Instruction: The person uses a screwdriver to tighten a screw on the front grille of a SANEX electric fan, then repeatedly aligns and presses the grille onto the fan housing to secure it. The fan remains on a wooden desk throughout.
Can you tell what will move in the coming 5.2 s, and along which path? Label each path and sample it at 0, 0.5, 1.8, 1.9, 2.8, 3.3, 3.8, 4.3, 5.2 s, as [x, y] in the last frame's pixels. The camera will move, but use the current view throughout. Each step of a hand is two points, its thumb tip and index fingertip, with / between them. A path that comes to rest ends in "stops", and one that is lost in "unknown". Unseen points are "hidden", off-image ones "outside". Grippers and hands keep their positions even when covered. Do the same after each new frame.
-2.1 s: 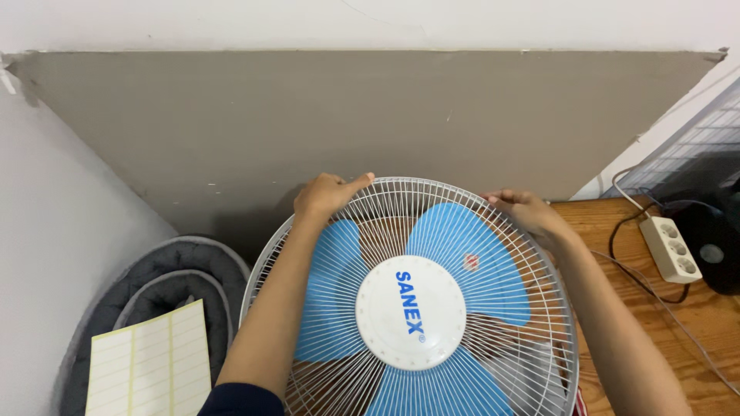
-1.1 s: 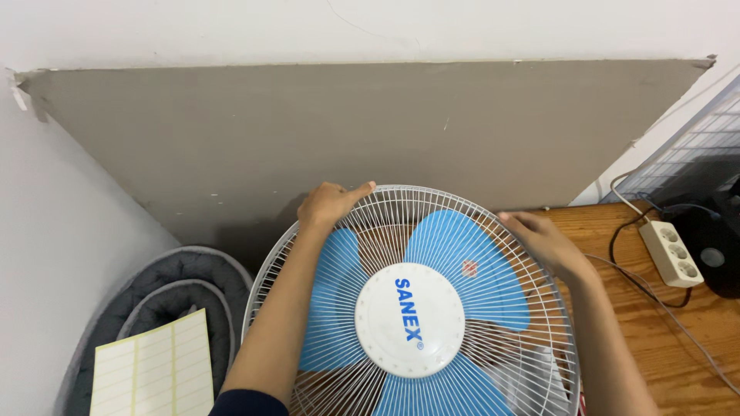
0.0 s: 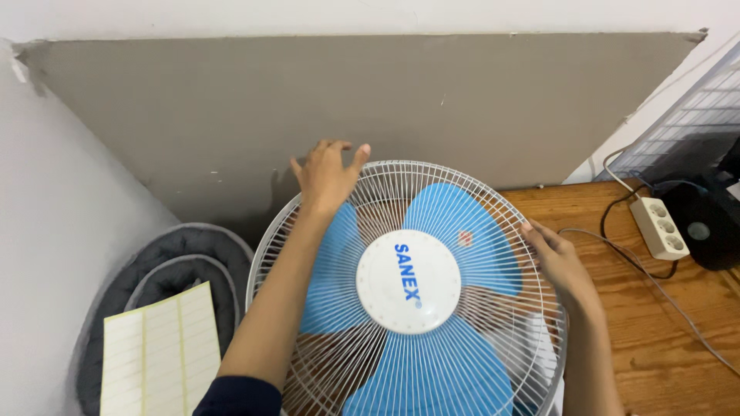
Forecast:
left hand: [368, 151]/[348, 149] [465, 315]/[444, 272] [465, 313]/[450, 268] [465, 313]/[450, 268] [357, 353]/[348, 330] [334, 395]/[271, 384] [339, 401]/[302, 367] [344, 408]/[314, 372] [338, 406]/[308, 369]
right hand: [525, 227]/[525, 224] [530, 217]/[537, 213] [526, 401]/[521, 381] [514, 410]/[508, 388] outside/[510, 385] [507, 415]/[509, 385] [487, 414]/[506, 382] outside/[489, 393] outside/[490, 393]

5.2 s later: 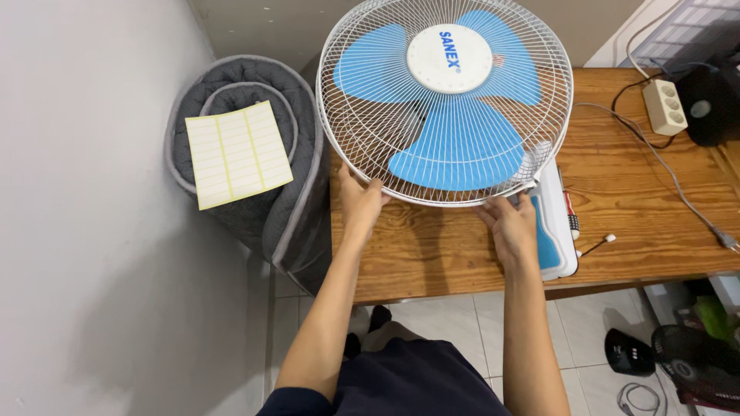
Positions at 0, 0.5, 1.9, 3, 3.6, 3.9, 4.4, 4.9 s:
left hand: [376, 181]/[351, 160] [364, 173]/[356, 165] [353, 166]/[353, 167] [370, 150]/[349, 180] [367, 153]/[359, 158] [369, 153]/[358, 167] [366, 155]/[365, 165] [377, 156]/[361, 166]
right hand: [491, 197]/[498, 184] [491, 196]/[504, 177] [494, 191]/[507, 189] [472, 182]/[492, 163] [407, 159]/[418, 131] [405, 162]/[405, 133] [395, 180]/[389, 158] [399, 183]/[395, 162]

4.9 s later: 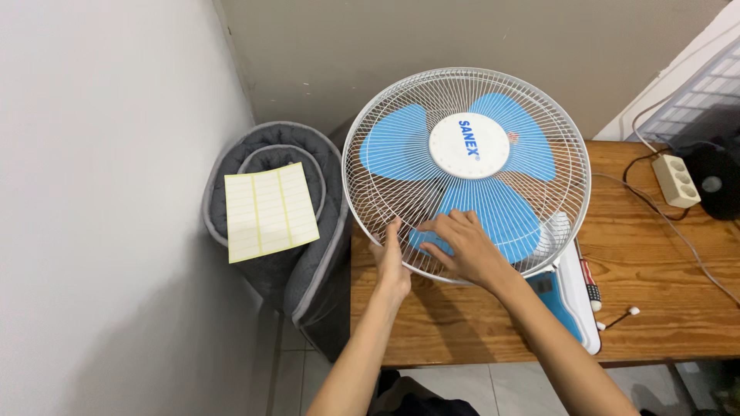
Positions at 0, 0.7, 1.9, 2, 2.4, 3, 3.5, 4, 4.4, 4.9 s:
white wire SANEX fan front grille: [468, 161] [471, 163] [465, 165] [465, 167] [461, 177] [453, 166] [466, 176] [467, 184] stops
left hand: [399, 220]/[382, 227] [398, 226]/[383, 233] [353, 146]/[330, 149] [360, 139]/[334, 143] [378, 119]/[348, 122] [422, 87]/[397, 101] [434, 91]/[400, 99] [433, 92]/[397, 100] [434, 88]/[413, 88] [434, 91]/[403, 103]
right hand: [422, 249]/[419, 229] [447, 169]/[451, 145] [449, 159]/[454, 137] [450, 159]/[456, 136] [459, 152]/[459, 130] [463, 135]/[457, 126] [484, 116]/[478, 111] [503, 98]/[505, 109] [501, 101]/[503, 116] [504, 105]/[506, 120]

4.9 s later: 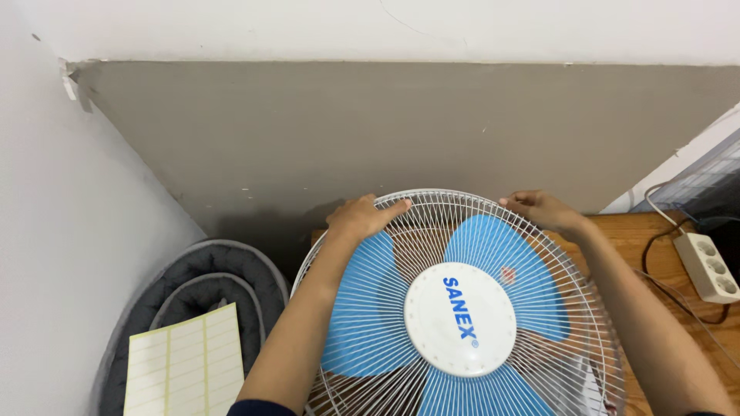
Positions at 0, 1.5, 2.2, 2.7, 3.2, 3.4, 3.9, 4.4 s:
white wire SANEX fan front grille: [460, 319] [455, 318] [458, 314] [453, 318] [445, 334] [443, 331] [451, 336] [449, 333]
left hand: [410, 205]/[375, 206] [308, 359]/[284, 338] outside/[328, 400] outside/[320, 395] outside/[322, 399] outside/[324, 399] outside/[328, 404] outside/[330, 406]
right hand: [503, 201]/[505, 211] outside outside outside outside/[508, 404] outside/[545, 411] outside/[560, 407] outside

